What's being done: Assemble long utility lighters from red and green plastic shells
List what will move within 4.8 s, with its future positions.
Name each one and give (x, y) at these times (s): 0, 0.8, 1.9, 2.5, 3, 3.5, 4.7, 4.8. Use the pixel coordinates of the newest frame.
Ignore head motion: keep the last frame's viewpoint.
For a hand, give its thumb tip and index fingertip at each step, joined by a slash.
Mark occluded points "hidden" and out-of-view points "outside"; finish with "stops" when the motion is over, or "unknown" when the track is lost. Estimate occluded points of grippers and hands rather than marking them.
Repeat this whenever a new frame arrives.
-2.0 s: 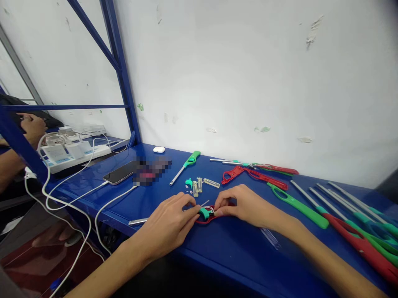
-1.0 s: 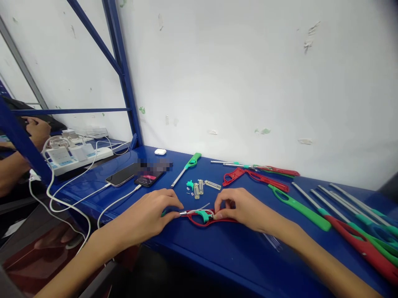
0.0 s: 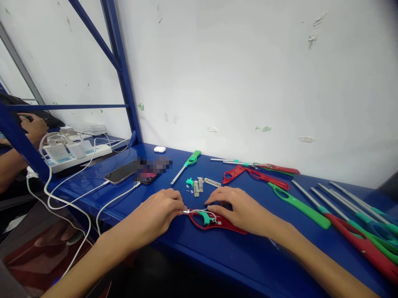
left hand: (181, 208)/(186, 218) (181, 206)/(186, 216) (172, 211)/(202, 214) (169, 215)/(198, 215) (174, 210)/(199, 219) (173, 212)/(200, 219) (175, 210)/(200, 216) (175, 210)/(199, 216)
right hand: (210, 207)/(205, 205) (213, 210)/(211, 214) (212, 214)/(212, 219) (210, 215)/(207, 217) (212, 214)/(206, 218) (216, 214)/(216, 221) (217, 203)/(214, 210) (217, 195)/(210, 189)

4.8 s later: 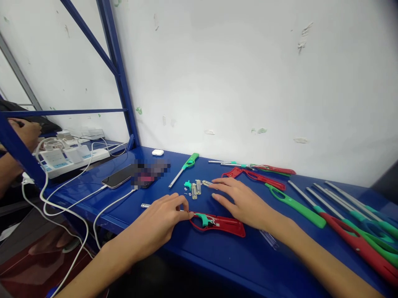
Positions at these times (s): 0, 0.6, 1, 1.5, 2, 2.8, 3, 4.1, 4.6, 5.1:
clear plastic fuel tank: (210, 185) (213, 187) (216, 195) (217, 195) (213, 191) (207, 196) (209, 197) (212, 193) stops
tiny white plastic ring: (190, 195) (190, 195) (191, 192) (192, 190) (188, 185) (199, 189) stops
left hand: (174, 214)/(197, 219) (183, 195)/(188, 195) (189, 191)/(191, 194) (189, 187)/(189, 191) (190, 183)/(187, 187) (203, 185)/(201, 185) (205, 186)/(201, 188) (204, 188)/(202, 190) (206, 189)/(202, 196) (203, 188)/(200, 193)
right hand: (215, 198)/(209, 191) (217, 197)/(213, 196) (221, 196)/(215, 193) (222, 195)/(215, 194) (210, 201)/(210, 196) (208, 203)/(208, 202) (210, 201)/(209, 199) (212, 196)/(210, 194) (213, 196)/(212, 193) (212, 199)/(212, 197)

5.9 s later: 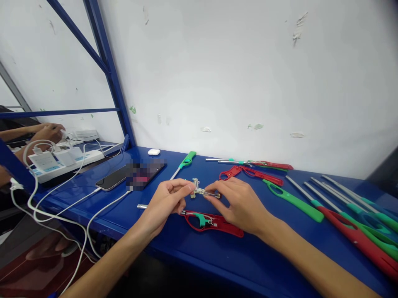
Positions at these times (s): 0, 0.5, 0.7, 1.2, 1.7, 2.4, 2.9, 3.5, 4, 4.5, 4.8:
clear plastic fuel tank: (207, 193) (205, 195) (204, 196) (203, 199) (203, 197) (219, 192) (218, 195) (219, 204) stops
tiny white plastic ring: (195, 189) (195, 192) (195, 193) (195, 198) (195, 196) hidden hidden hidden hidden hidden hidden
left hand: (198, 184)/(195, 191) (201, 189)/(193, 199) (200, 189)/(191, 199) (204, 195)/(191, 204) (200, 195)/(191, 205) (200, 210)/(207, 216) (194, 213)/(200, 216) (198, 211)/(201, 216) (203, 208)/(207, 211) stops
right hand: (207, 197)/(207, 194) (207, 199)/(210, 201) (207, 199)/(210, 204) (209, 201)/(209, 210) (208, 199)/(209, 204) (220, 195)/(224, 200) (219, 198)/(224, 203) (219, 213)/(224, 212) stops

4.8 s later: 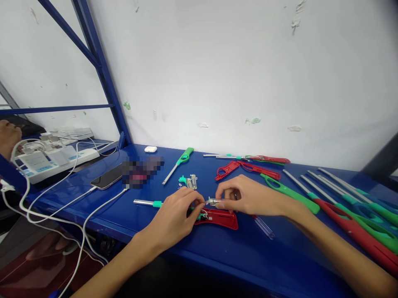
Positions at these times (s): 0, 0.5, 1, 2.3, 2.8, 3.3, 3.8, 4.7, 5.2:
clear plastic fuel tank: (216, 202) (216, 204) (216, 204) (216, 202) (216, 203) (216, 204) (217, 205) (221, 213) (221, 213)
left hand: (202, 203)/(204, 207) (201, 205)/(205, 208) (201, 205)/(204, 209) (201, 204)/(205, 207) (201, 204)/(204, 208) (201, 205)/(204, 210) (203, 205)/(208, 206) (199, 218)/(204, 217) (199, 218)/(206, 218)
right hand: (218, 207)/(222, 210) (219, 208)/(224, 210) (217, 209)/(223, 210) (217, 208)/(224, 209) (214, 207)/(220, 210) (215, 208)/(219, 210) (217, 206)/(221, 211) (221, 217)/(224, 217) (221, 220)/(224, 219)

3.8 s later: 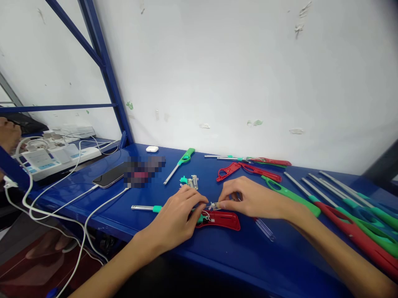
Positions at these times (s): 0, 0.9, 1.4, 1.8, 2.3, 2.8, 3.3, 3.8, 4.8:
clear plastic fuel tank: (218, 206) (222, 214) (222, 214) (222, 215) (222, 214) (222, 214) (222, 214) (221, 215) (220, 218)
left hand: (204, 206)/(209, 207) (200, 219)/(205, 217) (200, 219)/(207, 219) (200, 218)/(207, 218) (200, 219)/(205, 219) (200, 219)/(207, 221) (199, 218)/(207, 219) (198, 218)/(203, 222) (192, 217)/(210, 218)
right hand: (218, 207)/(222, 212) (222, 218)/(225, 218) (222, 221)/(224, 220) (221, 222)/(224, 220) (220, 222)/(225, 220) (221, 221)/(224, 220) (222, 222)/(223, 218) (221, 222)/(221, 219) (223, 218)/(230, 227)

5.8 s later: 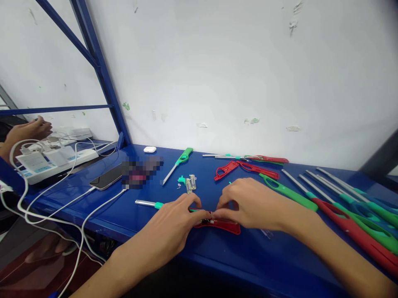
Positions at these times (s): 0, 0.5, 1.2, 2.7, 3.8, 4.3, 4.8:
red plastic shell half: (226, 170) (226, 169) (225, 175) (216, 206) (215, 185) (211, 190) (210, 193)
left hand: (188, 218)/(216, 216) (190, 213)/(216, 206) (184, 193)/(198, 186) (187, 198)/(194, 200) (193, 207)/(201, 211) (192, 207)/(202, 211) (192, 207)/(196, 212)
right hand: (217, 210)/(224, 214) (246, 171)/(236, 168) (232, 176)/(225, 179) (225, 216)/(216, 207) (221, 202)/(215, 204) (219, 206)/(212, 211) (221, 210)/(212, 213)

